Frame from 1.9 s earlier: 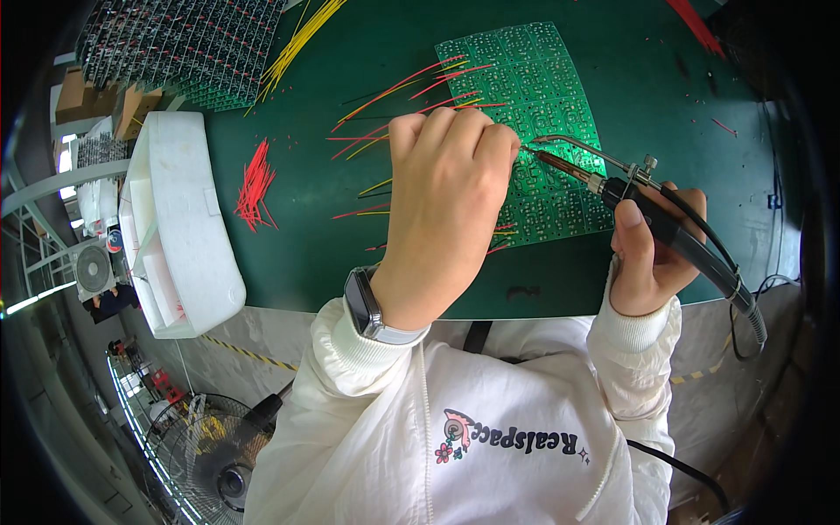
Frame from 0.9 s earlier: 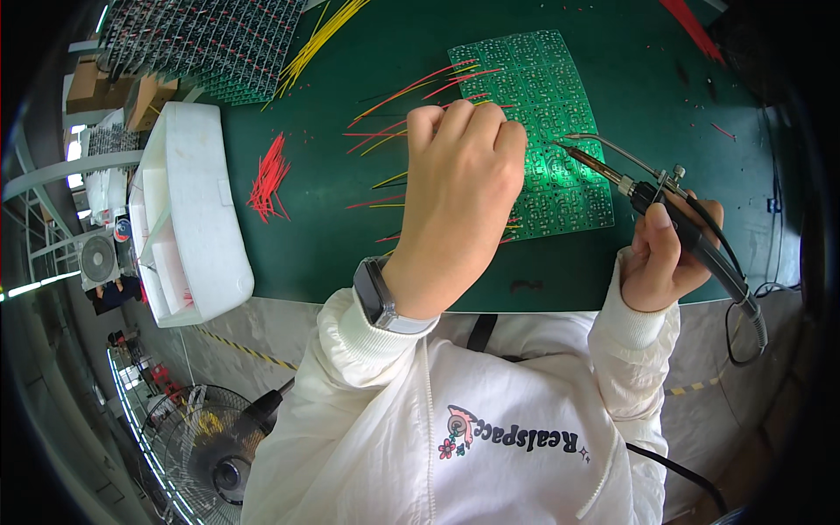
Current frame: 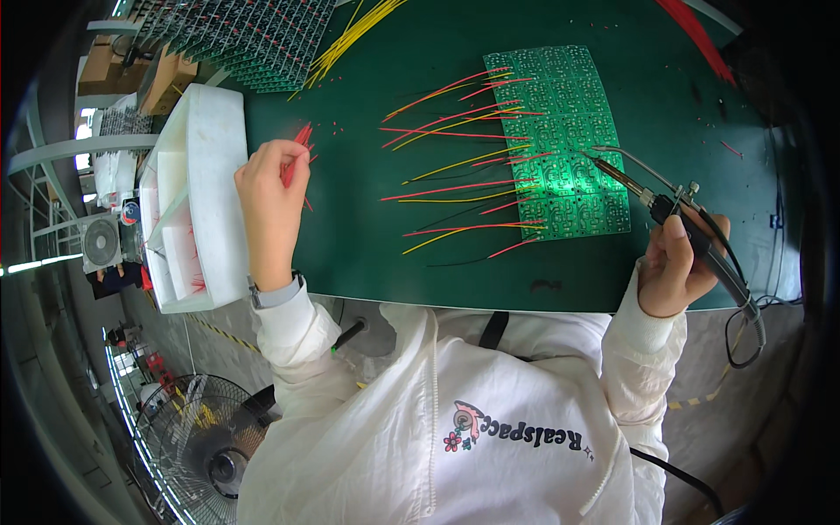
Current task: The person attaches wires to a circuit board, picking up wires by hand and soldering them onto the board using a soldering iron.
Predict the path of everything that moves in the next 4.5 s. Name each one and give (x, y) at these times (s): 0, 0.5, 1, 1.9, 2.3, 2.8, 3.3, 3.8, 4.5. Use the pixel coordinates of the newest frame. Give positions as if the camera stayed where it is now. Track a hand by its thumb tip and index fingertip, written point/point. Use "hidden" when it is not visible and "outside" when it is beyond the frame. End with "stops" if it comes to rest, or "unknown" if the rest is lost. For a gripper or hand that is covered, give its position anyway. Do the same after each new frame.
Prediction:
soldering iron with solder feed tube: (673, 217) (660, 247) (657, 251) (684, 248) (684, 238) (685, 218) (687, 219) (675, 229) (664, 275)
short red wire: (290, 171) hidden hidden hidden hidden (525, 184) stops
short red wire: hidden hidden hidden hidden hidden hidden hidden (316, 197) (554, 227)
left hand: (305, 157)/(302, 153) (535, 202)/(544, 198) (536, 199)/(543, 200) (536, 200)/(544, 199) (565, 228)/(567, 173) (298, 200)/(299, 192) (313, 204)/(312, 197) (311, 206)/(310, 192) (524, 228)/(538, 222)
right hand: (671, 212)/(679, 211) (647, 248)/(665, 241) (641, 255)/(662, 248) (682, 252)/(688, 251) (690, 241)/(694, 239) (686, 223)/(690, 218) (685, 224)/(691, 220) (673, 228)/(685, 228) (664, 273)/(674, 276)

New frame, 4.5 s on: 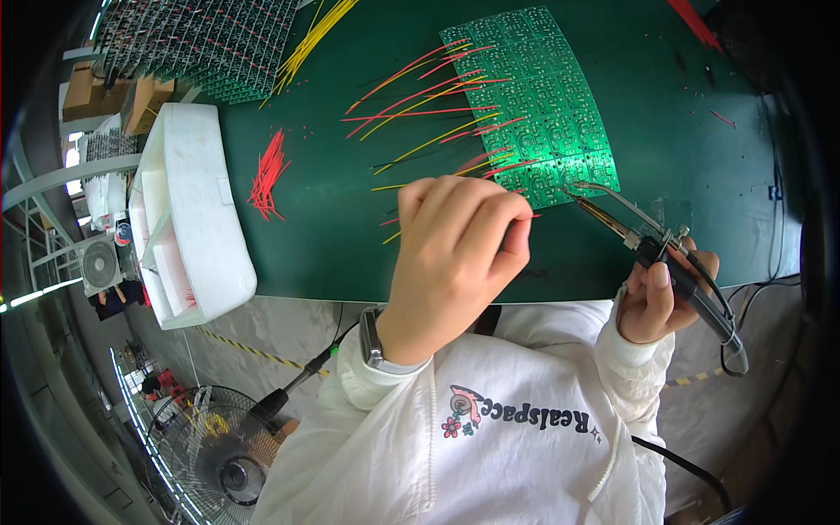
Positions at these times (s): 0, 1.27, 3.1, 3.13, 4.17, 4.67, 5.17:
soldering iron with solder feed tube: (659, 260) (648, 261) (692, 213) (696, 204) (614, 60) stops
short red wire: (533, 217) (550, 206) (526, 218) stops
thin black wire: hidden hidden outside outside (495, 55) stops
left hand: (503, 218)/(515, 213) (525, 215)/(535, 209) outside outside (468, 64)/(472, 54) stops
right hand: (657, 259)/(670, 259) (638, 265)/(655, 257) (682, 210)/(699, 211) (689, 201)/(705, 204) (600, 62)/(619, 58) stops

